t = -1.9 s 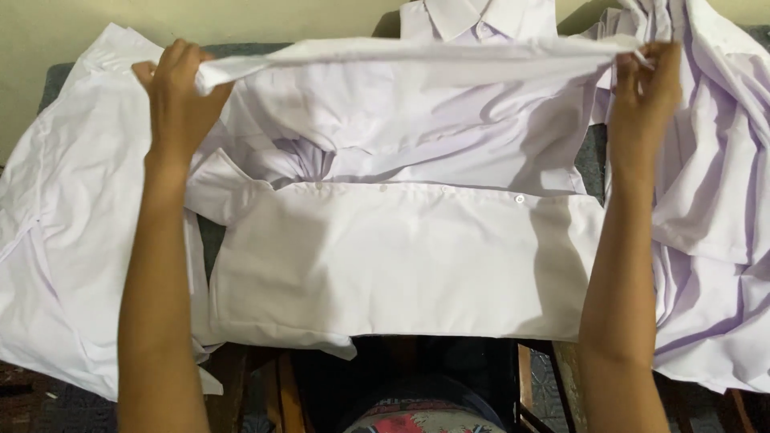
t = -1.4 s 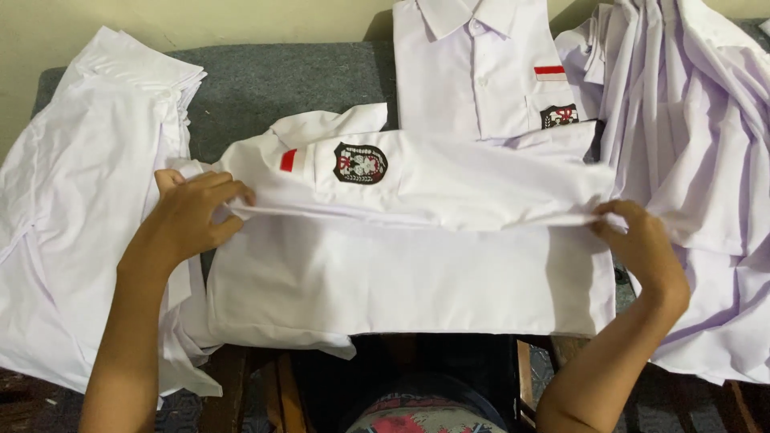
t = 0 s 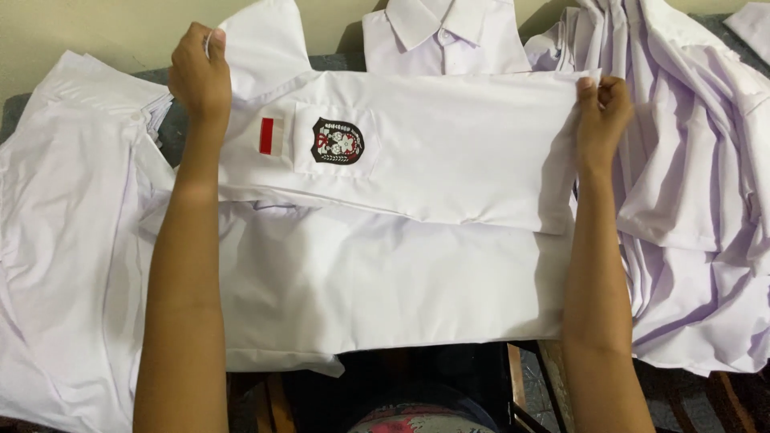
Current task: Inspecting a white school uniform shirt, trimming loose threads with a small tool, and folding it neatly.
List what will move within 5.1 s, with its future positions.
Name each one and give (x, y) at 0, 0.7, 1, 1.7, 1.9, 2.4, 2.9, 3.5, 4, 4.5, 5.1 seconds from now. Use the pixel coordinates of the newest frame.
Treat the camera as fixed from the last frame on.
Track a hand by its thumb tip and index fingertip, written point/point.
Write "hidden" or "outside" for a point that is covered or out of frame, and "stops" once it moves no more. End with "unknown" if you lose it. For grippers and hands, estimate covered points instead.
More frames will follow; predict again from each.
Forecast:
left hand: (220, 24)/(213, 45) (345, 202)/(339, 184) (325, 209)/(317, 199) (296, 213)/(289, 220) (276, 227)/(272, 225) (280, 205)/(265, 206) (279, 214)/(278, 243) (232, 188)/(221, 177) (223, 199)/(178, 190) (147, 217)/(137, 185) (141, 153)/(139, 169)
right hand: (587, 75)/(592, 88) (578, 103)/(595, 101) (557, 137)/(579, 137) (574, 176)/(578, 173) (565, 187)/(584, 180) (533, 176)/(578, 162) (635, 165)/(627, 157) (598, 143)/(588, 149) (586, 135)/(582, 142) (580, 153)/(597, 134) (378, 193)/(350, 177)

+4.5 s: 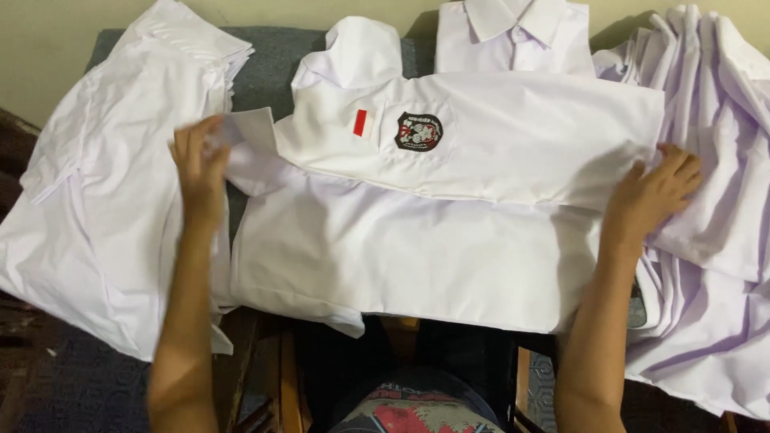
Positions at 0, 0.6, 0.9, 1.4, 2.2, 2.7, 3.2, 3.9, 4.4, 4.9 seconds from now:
left hand: (226, 151)/(222, 121) (224, 96)/(221, 110) (223, 135)/(209, 111) (248, 171)/(245, 175) (245, 162)/(245, 157) (246, 156)/(256, 131) (337, 176)/(317, 152) (295, 182)/(293, 193) (316, 64)/(307, 55) (292, 53)/(283, 77)
right hand: (638, 168)/(661, 150) (433, 171)/(411, 151) (416, 178)/(406, 161) (342, 172)/(324, 145) (373, 199)/(375, 180) (405, 173)/(385, 146) (446, 200)/(440, 178) (581, 224)/(572, 183) (664, 101)/(671, 92) (654, 92)/(674, 80)

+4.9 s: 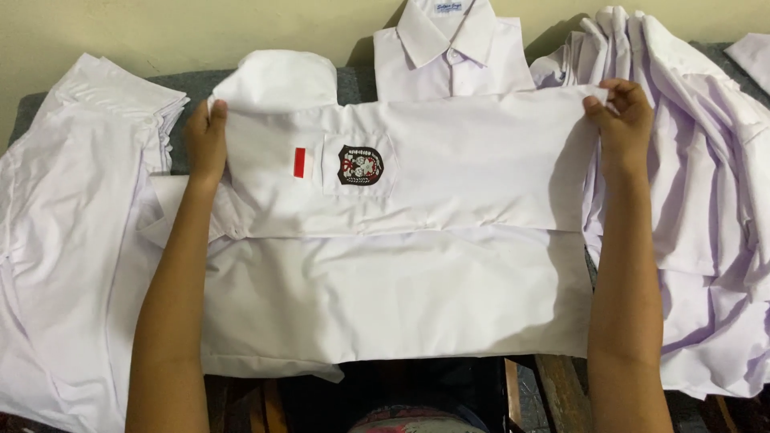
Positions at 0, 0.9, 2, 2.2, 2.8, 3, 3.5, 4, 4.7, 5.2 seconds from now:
left hand: (221, 101)/(217, 125) (228, 88)/(227, 107) (250, 91)/(241, 89) (231, 75)/(234, 82) (230, 74)/(235, 81) (231, 74)/(235, 80) (235, 84)/(230, 80) (299, 102)/(270, 81) (279, 99)/(259, 78) (275, 97)/(257, 76)
right hand: (588, 100)/(604, 86) (589, 82)/(603, 86) (314, 55)/(324, 67) (305, 49)/(320, 60) (291, 29)/(338, 41) (281, 24)/(308, 37) (316, 12)/(298, 2) (286, 89)/(278, 72) (291, 144)/(280, 115) (394, 133)/(393, 102)

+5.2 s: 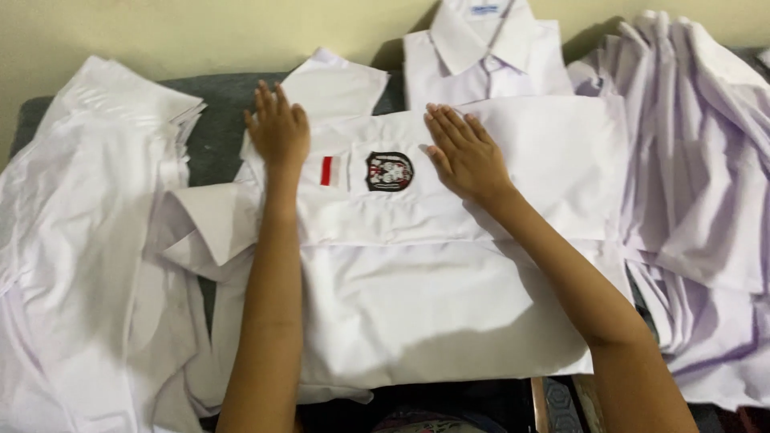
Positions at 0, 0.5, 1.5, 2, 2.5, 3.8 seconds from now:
left hand: (295, 105)/(275, 82) (295, 111)/(277, 89) (481, 163)/(482, 123) (519, 177)/(528, 138) (423, 216)/(428, 183) (262, 327)/(265, 304)
right hand: (428, 147)/(427, 114) (562, 132)/(562, 104) (591, 134)/(579, 118) (550, 210)/(550, 176) (631, 219)/(638, 194) (552, 283)/(549, 267)

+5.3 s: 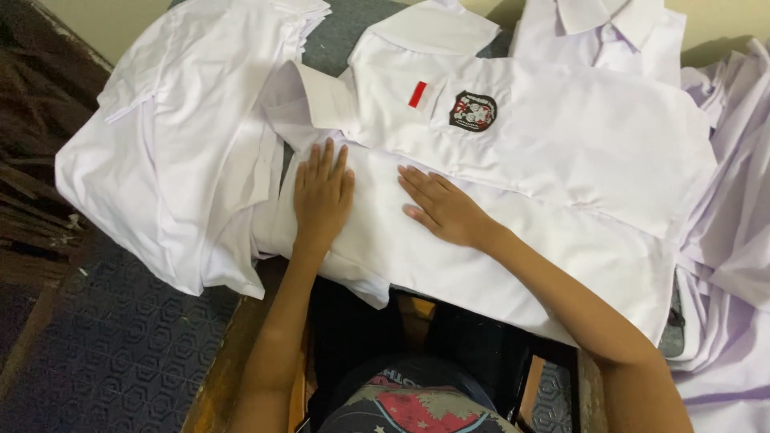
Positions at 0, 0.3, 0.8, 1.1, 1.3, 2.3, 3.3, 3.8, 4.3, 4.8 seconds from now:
white school shirt with crest and flag patch: (479, 186) (480, 186) (482, 183) (483, 185) (483, 183) (489, 185) (486, 184) (489, 188) (487, 183) (500, 183)
left hand: (349, 173)/(345, 148) (351, 176)/(347, 148) (352, 177)/(347, 149) (356, 178)/(351, 155) (402, 175)/(410, 159) (459, 194)/(474, 179) (490, 202)/(507, 190) (560, 245)/(568, 241) (609, 337)/(613, 330) (612, 283)/(600, 284)
right hand: (407, 212)/(398, 181) (432, 288)/(417, 246) (421, 233)/(413, 200) (436, 262)/(416, 239) (459, 195)/(458, 178) (538, 197)/(539, 190) (522, 190)/(524, 185) (673, 242)/(668, 242) (680, 313)/(687, 298) (677, 332)/(687, 326)

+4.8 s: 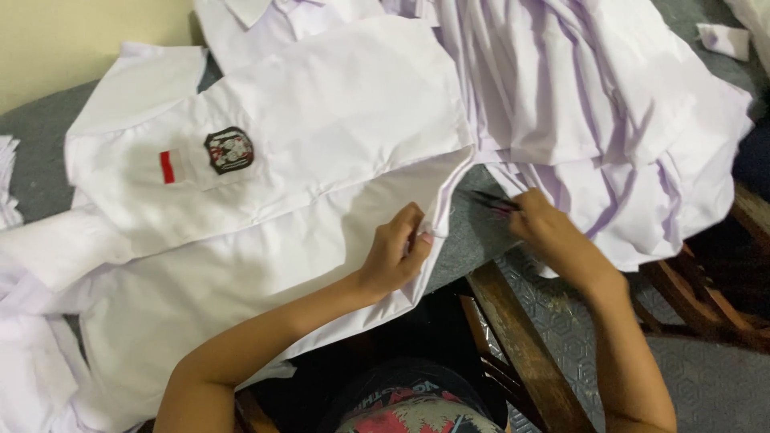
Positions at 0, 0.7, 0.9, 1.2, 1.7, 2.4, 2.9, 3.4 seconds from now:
black and pink thread snips: (498, 203) (347, 176) (324, 168) (337, 191) (338, 188) (349, 169) (345, 178) (347, 177)
left hand: (431, 232)/(427, 236) (360, 226)/(357, 219) (314, 208)/(312, 202) (313, 213)/(323, 209) (303, 179)/(322, 185) (312, 191)/(319, 188) (311, 192)/(322, 187) (299, 184)/(308, 202)
right hand: (510, 227)/(516, 214) (354, 193)/(362, 175) (335, 188)/(332, 163) (338, 191)/(337, 181) (325, 196)/(321, 173) (340, 181)/(335, 162) (335, 190)/(338, 173) (340, 186)/(340, 174)

